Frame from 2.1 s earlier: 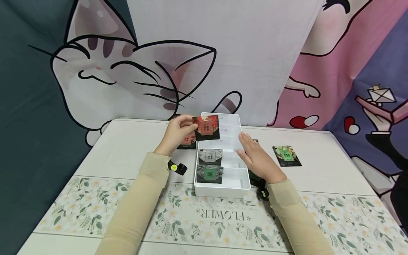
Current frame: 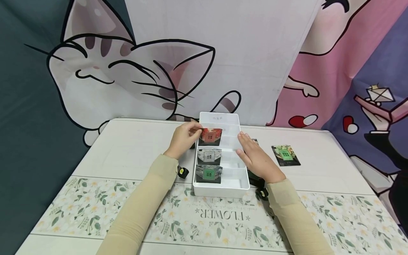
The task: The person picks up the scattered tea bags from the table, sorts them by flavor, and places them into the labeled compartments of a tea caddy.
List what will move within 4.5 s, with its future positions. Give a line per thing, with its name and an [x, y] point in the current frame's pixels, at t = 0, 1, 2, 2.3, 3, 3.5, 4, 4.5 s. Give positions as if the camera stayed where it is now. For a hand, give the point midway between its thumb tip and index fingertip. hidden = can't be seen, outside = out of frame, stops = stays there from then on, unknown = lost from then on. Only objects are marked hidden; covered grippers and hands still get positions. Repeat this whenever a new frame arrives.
left hand: [201, 129] [199, 133] [189, 128] [185, 128] [177, 132] stops

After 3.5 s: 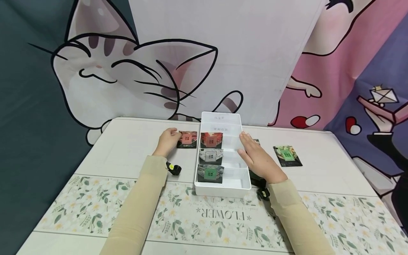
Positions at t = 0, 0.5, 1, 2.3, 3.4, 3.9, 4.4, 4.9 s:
red and black tea bag: [187, 140] [188, 140] [190, 140] [191, 139] [187, 139] [187, 137] [186, 133] [186, 130]

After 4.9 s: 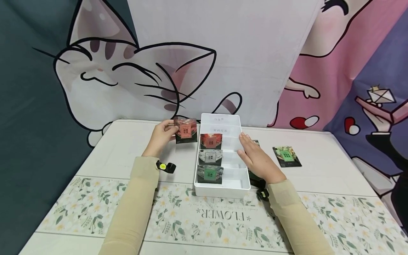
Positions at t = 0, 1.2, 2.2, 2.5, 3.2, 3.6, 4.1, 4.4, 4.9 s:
red and black tea bag: [186, 131] [193, 125] [207, 129] [210, 131] [211, 137] [211, 139] stops
left hand: [176, 125] [183, 116] [198, 119] [201, 122] [202, 128] [202, 130] [201, 133] [200, 134] [199, 136]

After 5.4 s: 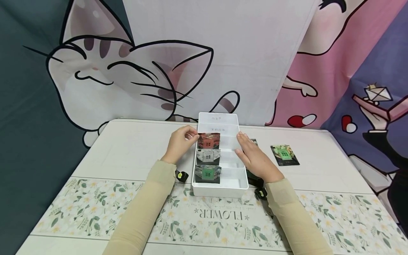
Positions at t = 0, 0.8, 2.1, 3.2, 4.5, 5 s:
left hand: [197, 135] [194, 136] [197, 146] [195, 149] [195, 149] unknown

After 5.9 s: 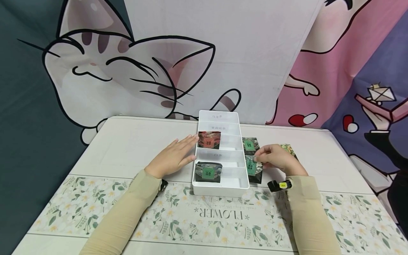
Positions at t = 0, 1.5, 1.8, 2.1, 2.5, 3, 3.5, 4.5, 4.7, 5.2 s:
green tea bag with white flower print: [252, 169] [255, 148] [257, 145] [259, 140] [259, 137] [257, 126] [247, 117] [227, 112] [224, 114] [220, 121]
right hand: [254, 160] [261, 138] [264, 135] [268, 130] [270, 127] [269, 116] [257, 107] [234, 101] [230, 103] [224, 110]

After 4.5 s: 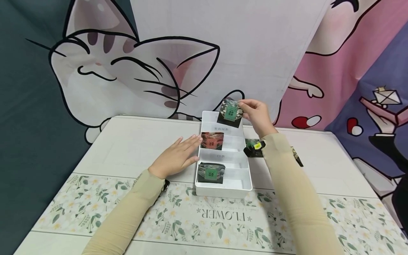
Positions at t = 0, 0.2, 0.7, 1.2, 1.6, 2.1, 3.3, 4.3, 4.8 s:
green tea bag with white flower print: [231, 113] [227, 115] [223, 122] [227, 128] [224, 128] stops
right hand: [238, 102] [234, 104] [227, 111] [228, 118] [227, 120] [227, 122] [244, 120] [257, 136] [260, 141]

